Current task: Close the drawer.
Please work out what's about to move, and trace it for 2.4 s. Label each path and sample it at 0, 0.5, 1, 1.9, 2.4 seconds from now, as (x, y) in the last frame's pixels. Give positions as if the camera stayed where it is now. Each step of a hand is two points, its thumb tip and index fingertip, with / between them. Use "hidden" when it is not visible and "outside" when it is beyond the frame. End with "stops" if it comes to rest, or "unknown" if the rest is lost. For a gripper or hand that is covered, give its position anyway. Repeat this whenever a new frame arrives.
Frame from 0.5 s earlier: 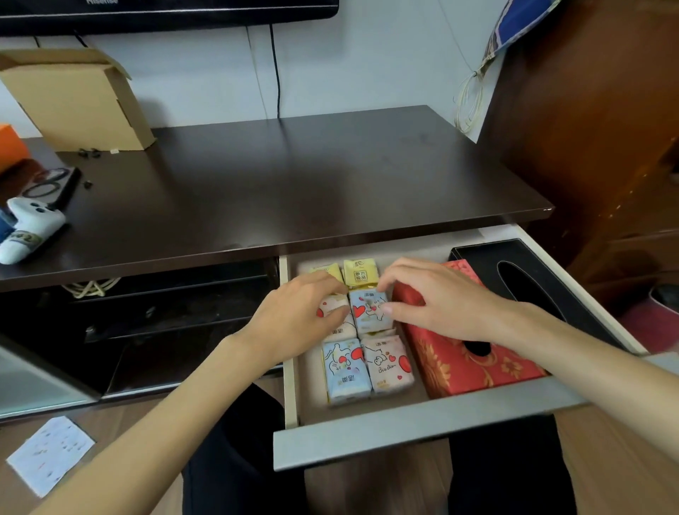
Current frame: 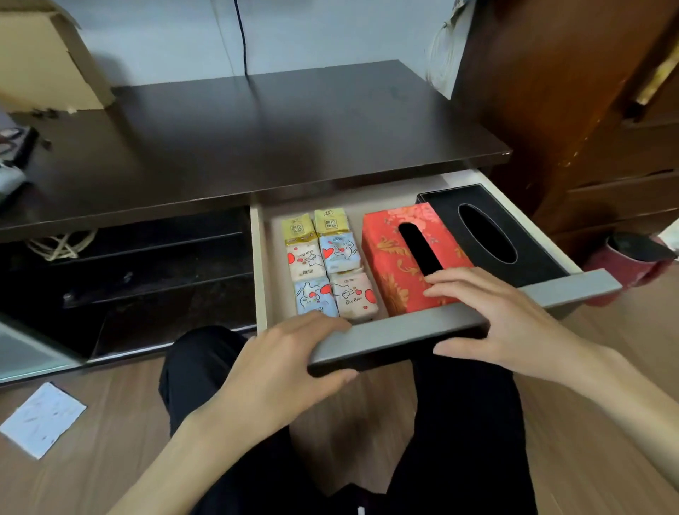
drawer with silver handle: (440, 316) (422, 291) (385, 233) (374, 212) (357, 231)
left hand: (358, 370)/(354, 325) (335, 330)/(333, 295) (313, 257)/(305, 234) (268, 230)/(221, 228) (271, 209)/(247, 220)
right hand: (435, 344)/(420, 293) (419, 302)/(414, 269) (387, 237)/(393, 218) (442, 209)/(496, 190) (413, 204)/(441, 183)

